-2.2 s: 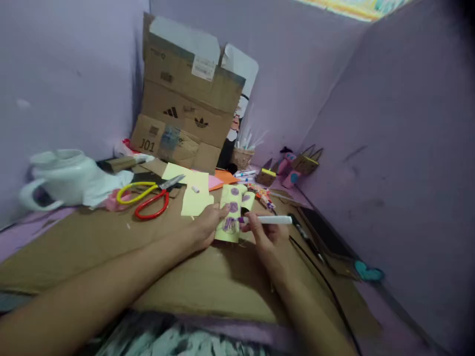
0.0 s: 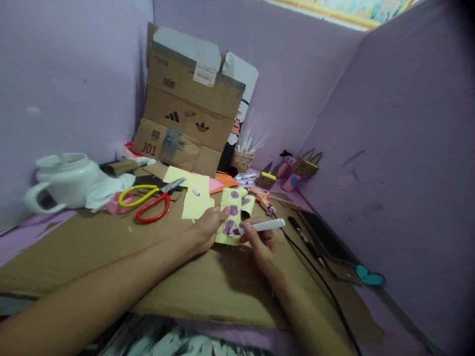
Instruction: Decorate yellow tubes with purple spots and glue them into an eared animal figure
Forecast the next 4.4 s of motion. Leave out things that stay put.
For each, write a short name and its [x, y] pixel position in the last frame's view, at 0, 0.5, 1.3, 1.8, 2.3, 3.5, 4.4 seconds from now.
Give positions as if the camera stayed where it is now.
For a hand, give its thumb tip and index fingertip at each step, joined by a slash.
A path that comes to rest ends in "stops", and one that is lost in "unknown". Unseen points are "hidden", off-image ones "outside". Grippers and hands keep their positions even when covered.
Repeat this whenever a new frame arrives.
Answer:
white marker with purple tip: [259, 226] [264, 226] [260, 226] [268, 225] [268, 227] [268, 229] [263, 230]
right hand: [243, 223]/[240, 229] [249, 220]/[243, 226] [246, 221]/[241, 227] [254, 221]/[247, 226] [255, 222]/[249, 222] [255, 223]/[248, 226] [249, 226]/[243, 228]

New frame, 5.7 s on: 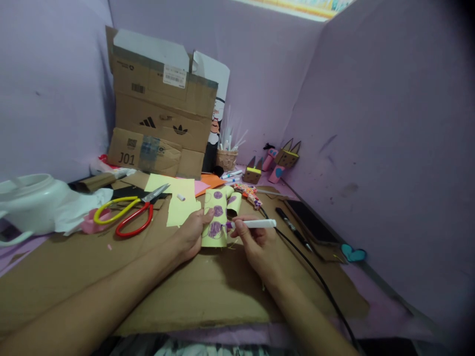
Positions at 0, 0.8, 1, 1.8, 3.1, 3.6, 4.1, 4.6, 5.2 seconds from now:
right hand: [237, 221]/[232, 223] [239, 220]/[236, 225] [237, 220]/[234, 224] [237, 221]/[233, 225] [241, 218]/[237, 224] [235, 223]/[231, 229] [233, 225]/[229, 228] stops

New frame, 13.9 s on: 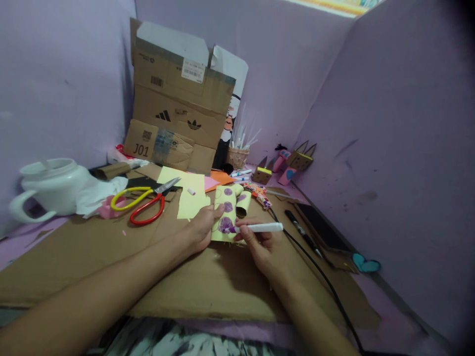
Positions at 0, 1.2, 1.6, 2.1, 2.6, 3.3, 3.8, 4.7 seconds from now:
right hand: [241, 226]/[237, 227] [242, 223]/[238, 227] [244, 223]/[238, 226] [242, 224]/[237, 227] [243, 225]/[238, 227] [244, 226]/[238, 227] [247, 224]/[242, 229] [249, 219]/[244, 222]

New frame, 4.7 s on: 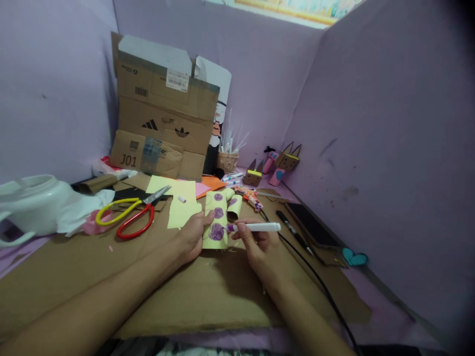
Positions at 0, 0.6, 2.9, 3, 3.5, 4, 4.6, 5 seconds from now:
white marker with purple tip: [253, 227] [251, 230] [258, 233] [270, 209] [249, 226] [241, 228] stops
right hand: [238, 224]/[234, 227] [236, 226]/[230, 227] [248, 219]/[244, 214] [258, 205]/[251, 205] [234, 220]/[231, 226] [226, 225]/[223, 228] stops

